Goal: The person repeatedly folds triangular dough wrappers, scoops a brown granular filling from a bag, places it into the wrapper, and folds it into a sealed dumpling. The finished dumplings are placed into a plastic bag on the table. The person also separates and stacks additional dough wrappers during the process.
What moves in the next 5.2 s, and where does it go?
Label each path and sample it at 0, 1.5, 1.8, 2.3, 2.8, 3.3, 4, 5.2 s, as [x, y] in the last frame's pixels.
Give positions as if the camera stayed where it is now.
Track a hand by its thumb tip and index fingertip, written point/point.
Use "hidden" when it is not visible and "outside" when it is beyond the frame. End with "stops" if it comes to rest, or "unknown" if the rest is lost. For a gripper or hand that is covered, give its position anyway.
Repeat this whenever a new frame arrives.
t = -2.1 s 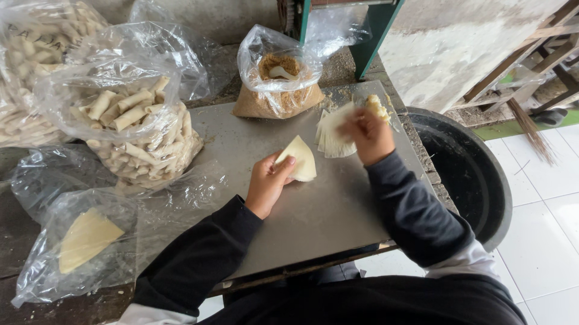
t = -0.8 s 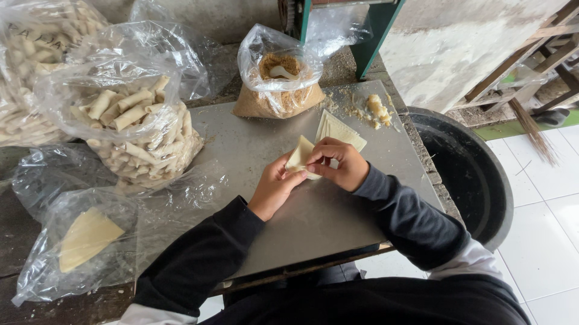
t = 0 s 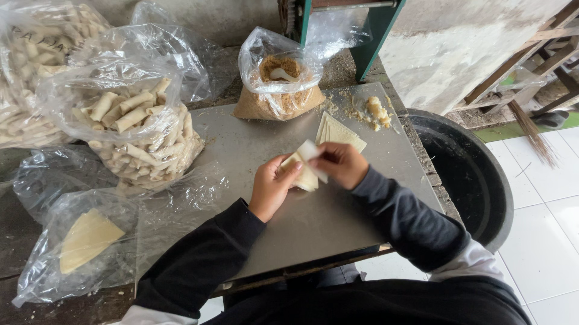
stack of triangular dough wrappers: [301, 172] [303, 160] [303, 164] [304, 161] [304, 162] [304, 162] [305, 160] [307, 165]
thin triangular dough wrapper: [310, 155] [348, 143] [348, 143] [348, 143] hidden hidden hidden hidden
thin triangular dough wrapper: hidden hidden [306, 157] [349, 126] [343, 148] [343, 148] [349, 141] [349, 141]
right hand: [314, 165]/[310, 160] [313, 176]/[311, 166] [314, 168]/[314, 164] [360, 122]/[357, 114] [354, 159]/[346, 155] [353, 165]/[344, 161] [312, 174]/[311, 165] [315, 160]/[316, 157]

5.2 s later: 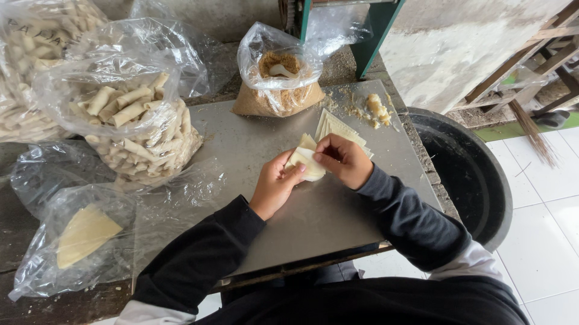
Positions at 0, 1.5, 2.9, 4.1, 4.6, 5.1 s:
thin triangular dough wrapper: [306, 155] [344, 150] [350, 140] hidden hidden hidden
thin triangular dough wrapper: hidden hidden [307, 155] [348, 155] [355, 154] [355, 154]
left hand: [306, 165]/[309, 152] [297, 160]/[295, 151] [305, 168]/[307, 152] [301, 165]/[302, 154] [307, 174]/[313, 155] [306, 167]/[309, 154]
right hand: [314, 157]/[315, 154] [351, 172]/[349, 162] [317, 167]/[314, 161] [359, 169]/[351, 168] [315, 183]/[316, 162] [360, 129]/[360, 128]

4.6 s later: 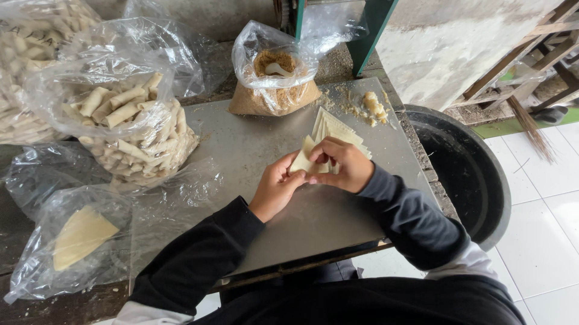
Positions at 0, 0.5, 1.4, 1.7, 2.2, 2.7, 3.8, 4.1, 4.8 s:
thin triangular dough wrapper: hidden [347, 130] [351, 153] [351, 153] hidden hidden hidden hidden hidden
right hand: [312, 181]/[313, 160] [357, 127]/[357, 126] [334, 180]/[335, 163] [315, 175]/[315, 165] [364, 148]/[360, 146] [360, 161]/[357, 158] [316, 185]/[316, 167] [319, 170]/[317, 164] [319, 172]/[315, 168]

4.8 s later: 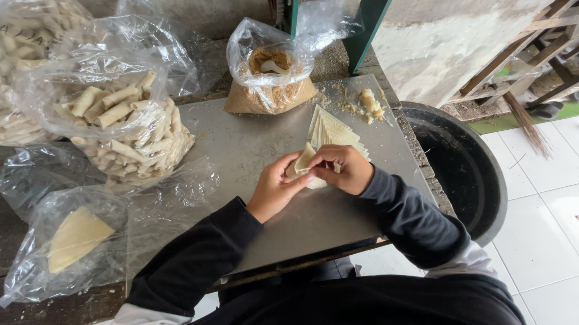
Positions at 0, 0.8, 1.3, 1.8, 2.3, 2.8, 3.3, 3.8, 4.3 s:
stack of triangular dough wrappers: [305, 168] [302, 161] [304, 161] [312, 163] [312, 174] [310, 165] [314, 165] [318, 168] [316, 174]
thin triangular dough wrapper: [306, 158] [351, 166] [355, 169] [359, 171] [359, 171] hidden hidden hidden hidden
thin triangular dough wrapper: hidden hidden hidden hidden [320, 165] [356, 171] [358, 173] stops
left hand: [309, 176]/[309, 154] [297, 166]/[299, 149] [300, 167]/[301, 149] [306, 179]/[309, 150] [314, 176]/[318, 159] [303, 168]/[307, 152] [308, 176]/[311, 152] [314, 182]/[315, 154] [320, 187]/[322, 161]
right hand: [316, 170]/[312, 166] [368, 178]/[355, 171] [366, 184]/[352, 181] [363, 191]/[349, 172] [327, 178]/[329, 170] [371, 168]/[358, 163] [371, 189]/[357, 179] [336, 199]/[342, 176] [331, 186]/[327, 178]

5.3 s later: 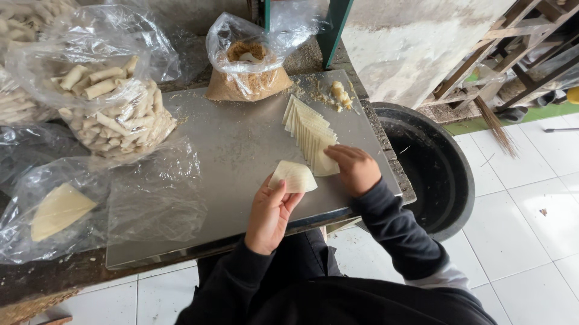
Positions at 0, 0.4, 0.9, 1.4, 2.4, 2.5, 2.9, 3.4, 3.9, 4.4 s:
stack of triangular dough wrappers: [294, 177] [297, 182] [299, 185] [302, 192] [299, 195] [290, 188] [288, 184] [312, 182] [321, 160] [332, 169]
left hand: [282, 181]/[290, 166] [286, 188]/[291, 173] [280, 186]/[295, 175] [273, 188]/[309, 178] [283, 187]/[303, 186] [274, 184]/[289, 180] [284, 187]/[289, 178] [294, 178]/[311, 171] [318, 156]/[320, 143] [320, 175]/[313, 162]
right hand: [343, 159]/[327, 149] [333, 171]/[323, 159] [321, 180]/[324, 162] [307, 217]/[307, 192] [344, 152]/[339, 145] [339, 148]/[331, 144] [338, 174]/[324, 166] [328, 175]/[324, 163] [329, 154]/[327, 147] [331, 157]/[332, 152]

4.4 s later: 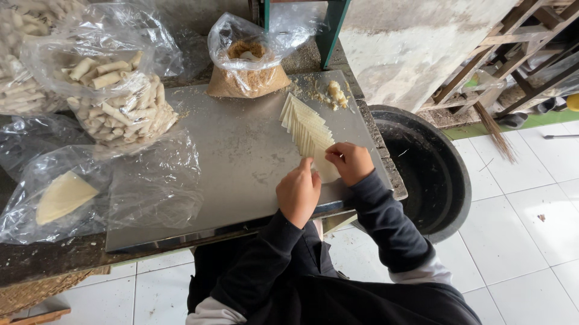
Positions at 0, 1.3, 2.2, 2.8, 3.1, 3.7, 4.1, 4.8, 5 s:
left hand: [317, 173]/[310, 159] [322, 171]/[301, 144] [328, 160]/[300, 136] [324, 163]/[300, 137] stops
right hand: [328, 156]/[329, 151] [354, 102]/[334, 90] [343, 99]/[331, 88] [353, 127]/[335, 113] [344, 160]/[320, 153] [343, 149]/[317, 146] [343, 154]/[316, 159] [344, 96]/[322, 92] [340, 92]/[329, 89]

